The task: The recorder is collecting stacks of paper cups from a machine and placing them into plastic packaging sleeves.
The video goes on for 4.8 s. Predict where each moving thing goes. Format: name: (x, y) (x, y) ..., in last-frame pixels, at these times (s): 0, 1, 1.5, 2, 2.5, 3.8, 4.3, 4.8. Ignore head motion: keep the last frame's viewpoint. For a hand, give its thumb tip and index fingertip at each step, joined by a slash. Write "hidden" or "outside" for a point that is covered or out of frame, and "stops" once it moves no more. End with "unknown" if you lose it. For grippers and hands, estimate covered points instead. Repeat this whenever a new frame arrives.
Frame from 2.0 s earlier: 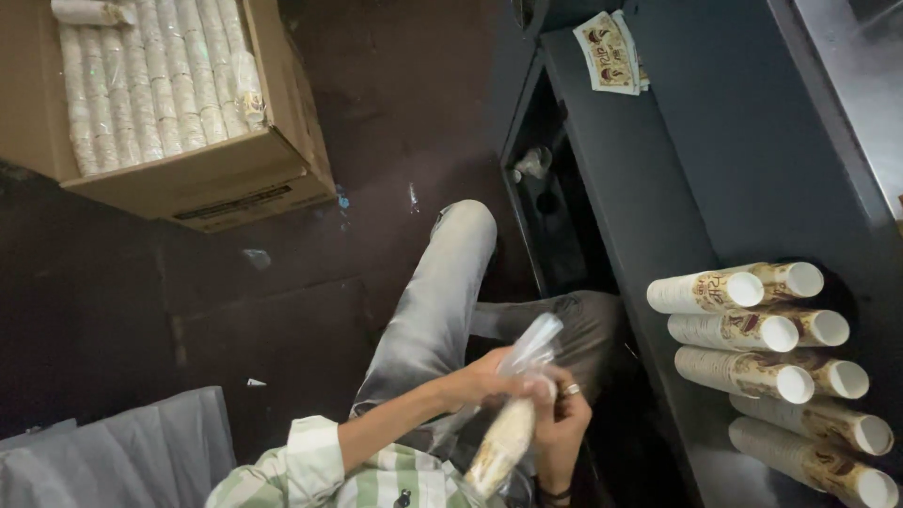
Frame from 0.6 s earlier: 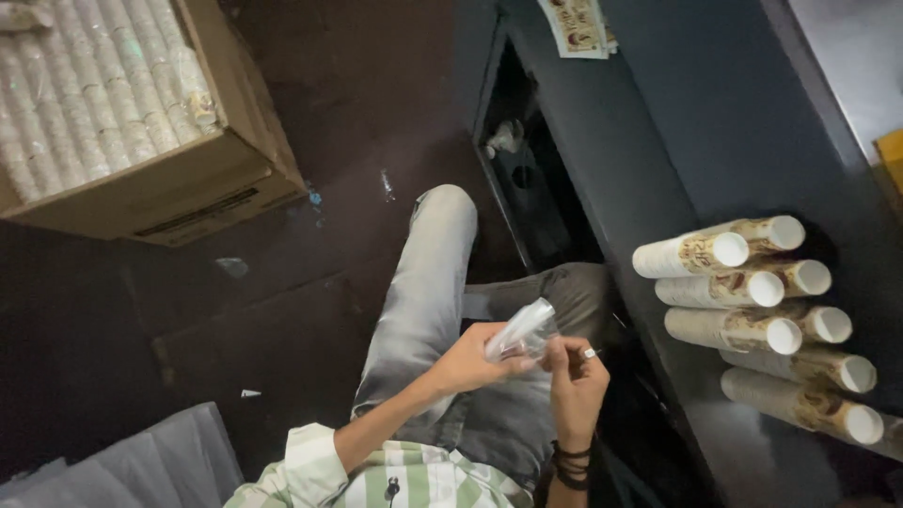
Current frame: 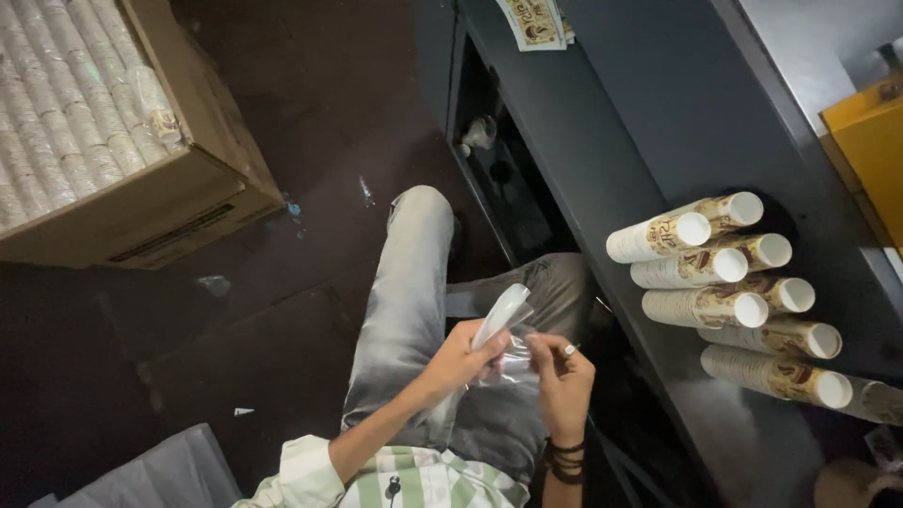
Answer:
bundle of clear plastic sleeves: (495, 322) (470, 310) (568, 306) (563, 333) (473, 343) (504, 338) (501, 331) (488, 314)
short stack of paper cups: (704, 309) (704, 309) (704, 309) (618, 372) (457, 410) outside stops
single clear plastic sleeve: (516, 356) (490, 375) (621, 354) (612, 368) (466, 400) hidden hidden hidden
single clear plastic sleeve: hidden hidden hidden hidden hidden hidden (522, 356) (531, 387)
left hand: (505, 336)/(508, 349) (491, 350)/(486, 354) (607, 350)/(601, 347) (594, 328)/(596, 334) (488, 369)/(492, 364) (502, 375)/(507, 305) (508, 347)/(517, 343) (499, 337)/(504, 341)
right hand: (537, 341)/(528, 343) (538, 365)/(521, 377) (673, 368)/(671, 369) (644, 341)/(658, 345) (523, 361)/(505, 365) (509, 345)/(513, 348) (545, 338)/(536, 344) (597, 398)/(590, 397)

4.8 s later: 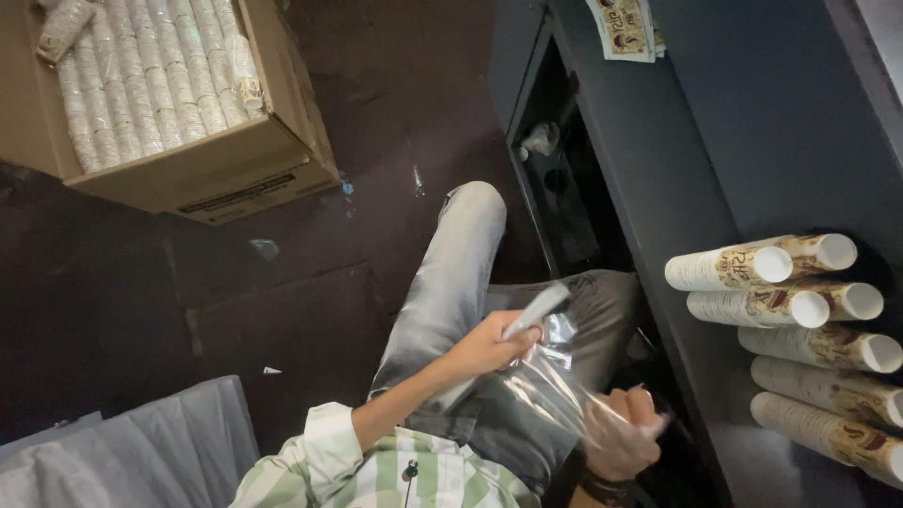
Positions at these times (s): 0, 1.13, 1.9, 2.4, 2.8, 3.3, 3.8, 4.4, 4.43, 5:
bundle of clear plastic sleeves: (531, 315) (542, 364) (644, 261) (544, 343) (530, 323) (351, 239) (518, 334) (528, 334) (528, 334) (509, 316)
short stack of paper cups: (727, 268) (727, 268) (649, 318) (495, 434) (584, 401) (414, 276) (144, 35) stops
single clear plastic sleeve: (564, 395) (533, 412) (635, 313) (475, 428) (557, 394) (409, 271) hidden hidden hidden hidden
left hand: (539, 339)/(543, 345) (536, 387)/(535, 386) (644, 291)/(637, 277) (549, 375)/(544, 370) (539, 359)/(537, 360) (385, 253)/(396, 254) (498, 352)/(524, 296) (527, 351)/(532, 355) (528, 352)/(532, 355) (508, 337)/(515, 336)
right hand: (632, 419)/(625, 416) (561, 408)/(556, 406) (689, 330)/(690, 327) (540, 408)/(512, 404) (598, 339)/(588, 324) (569, 351)/(581, 325) (510, 348)/(513, 339) (569, 352)/(562, 357) (570, 351)/(564, 358) (621, 358)/(617, 357)

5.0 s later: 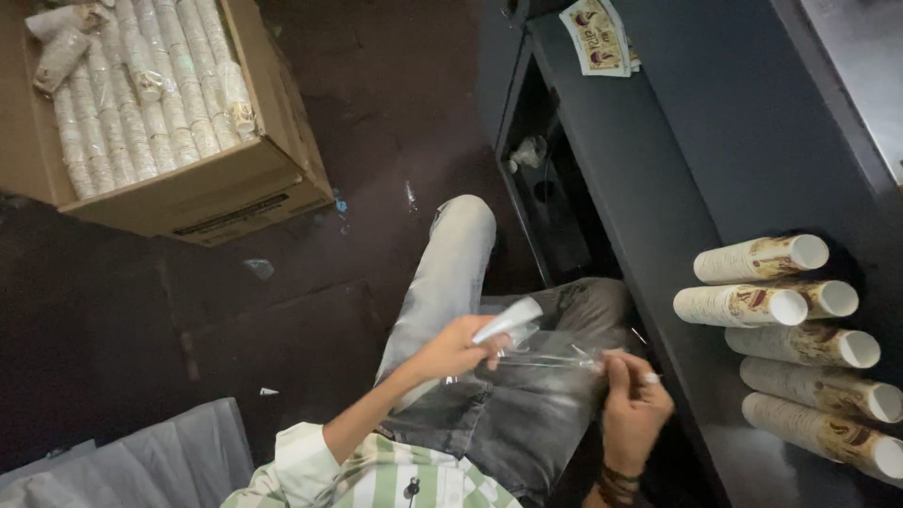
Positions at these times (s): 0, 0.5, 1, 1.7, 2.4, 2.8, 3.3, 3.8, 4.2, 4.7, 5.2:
bundle of clear plastic sleeves: (504, 323) (522, 320) (508, 322) (541, 401) (641, 271) (555, 318) (510, 334) (296, 272) (510, 340) (517, 325) (509, 337)
short stack of paper cups: (738, 306) (738, 306) (738, 306) (738, 306) (720, 328) (492, 386) (510, 414) (238, 136) (66, 39) stops
single clear plastic sleeve: (553, 363) (548, 360) (533, 342) (537, 425) (724, 319) (498, 382) (515, 401) (241, 136) hidden hidden hidden
single clear plastic sleeve: hidden hidden hidden hidden hidden hidden hidden hidden hidden (531, 357) (565, 379)
left hand: (504, 344)/(510, 343) (545, 345)/(553, 344) (531, 358)/(530, 354) (529, 408)/(529, 404) (666, 303)/(668, 307) (566, 356)/(565, 353) (525, 366)/(531, 359) (277, 224)/(296, 208) (493, 357)/(513, 303) (523, 347)/(524, 352) (515, 372)/(517, 345)
right hand: (616, 362)/(612, 360) (578, 353)/(571, 338) (562, 357)/(558, 337) (545, 426)/(539, 405) (714, 341)/(731, 353) (575, 378)/(541, 361) (577, 341)/(564, 329) (577, 352)/(578, 332) (507, 352)/(508, 341) (549, 348)/(541, 358) (644, 387)/(630, 398)

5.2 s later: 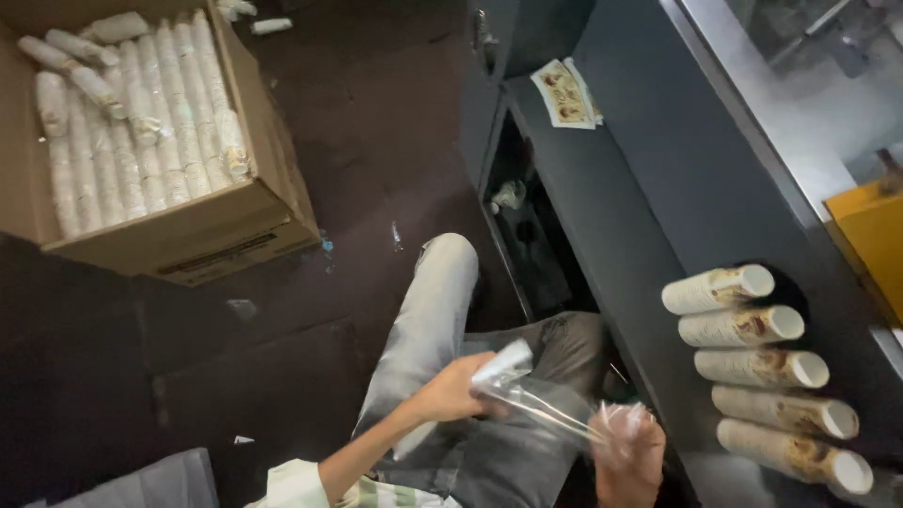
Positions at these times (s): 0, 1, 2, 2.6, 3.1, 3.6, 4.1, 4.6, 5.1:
bundle of clear plastic sleeves: (497, 370) (514, 385) (576, 392) (512, 380) (361, 306) (497, 389) (518, 389) (514, 378) (498, 359)
short stack of paper cups: (793, 453) (793, 453) (613, 449) (519, 454) (411, 353) (273, 270) (60, 142) stops
single clear plastic sleeve: (553, 409) (505, 428) (598, 445) (517, 442) (409, 348) hidden hidden hidden hidden
left hand: (505, 404)/(505, 377) (527, 415)/(520, 419) (596, 419)/(593, 419) (521, 410)/(526, 414) (376, 331)/(384, 324) (491, 409)/(503, 357) (519, 430)/(527, 358) (517, 396)/(520, 398) (520, 389)/(523, 394)
right hand: (629, 413)/(616, 425) (534, 423)/(520, 434) (668, 429)/(663, 428) (590, 376)/(569, 370) (551, 395)/(555, 372) (503, 397)/(511, 377) (533, 404)/(530, 400) (552, 409)/(548, 411) (557, 395)/(547, 385)

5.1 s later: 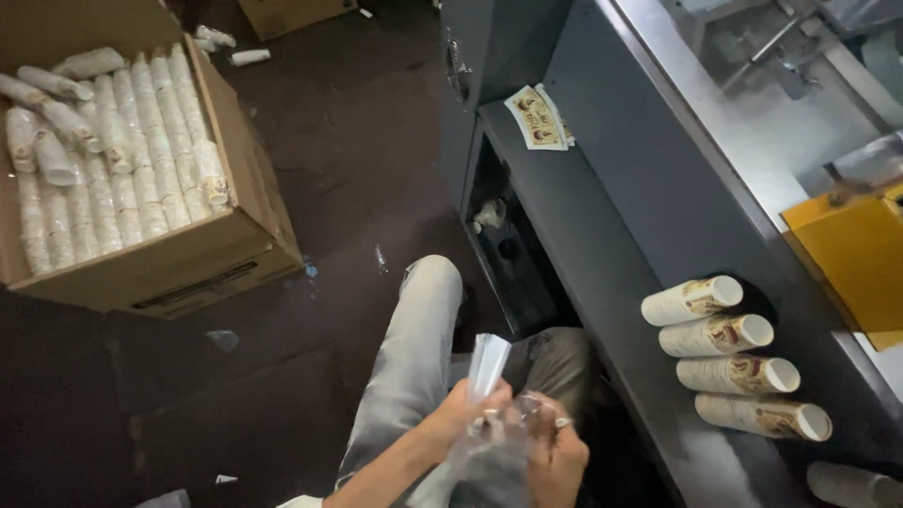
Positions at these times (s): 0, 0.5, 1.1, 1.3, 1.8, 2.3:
bundle of clear plastic sleeves: (485, 370) (501, 387) (500, 490) (530, 415) (621, 416) (521, 396)
short stack of paper cups: (762, 416) (762, 416) (762, 416) (762, 416) (698, 419) (435, 461)
single clear plastic sleeve: (505, 428) (516, 409) outside (537, 492) (688, 427) (447, 461)
left hand: (506, 400)/(510, 405) (525, 423)/(522, 432) (487, 493)/(496, 486) (549, 450)/(542, 457) (669, 405)/(667, 410) (532, 432)/(525, 431)
right hand: (544, 405)/(534, 396) (559, 422)/(545, 414) (500, 507)/(490, 483) (596, 473)/(590, 467) (723, 429)/(732, 423) (508, 462)/(497, 454)

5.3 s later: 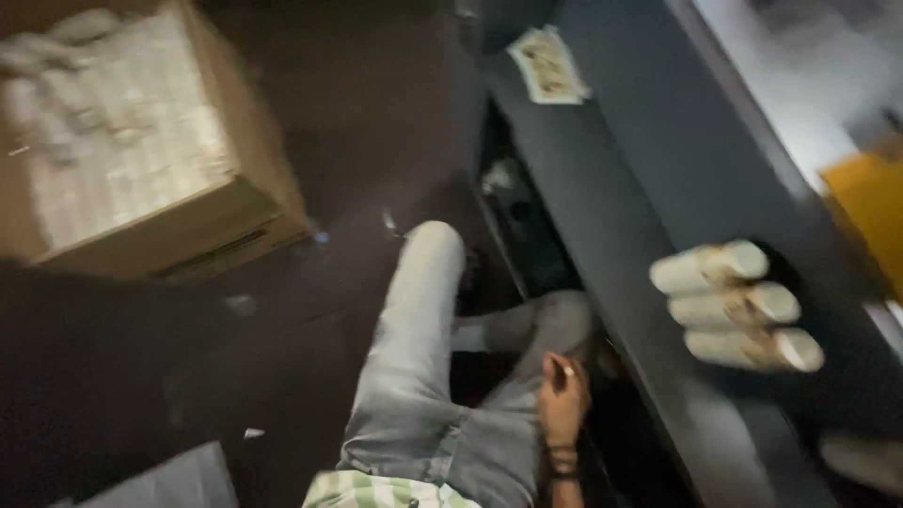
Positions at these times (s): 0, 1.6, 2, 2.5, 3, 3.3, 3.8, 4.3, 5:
bundle of clear plastic sleeves: hidden (504, 284) (547, 298) (408, 287) (530, 409) (558, 405) (533, 419) (534, 418) (534, 411)
long stack of paper cups: hidden hidden (627, 394) (514, 349) (760, 447) (834, 465) outside outside outside

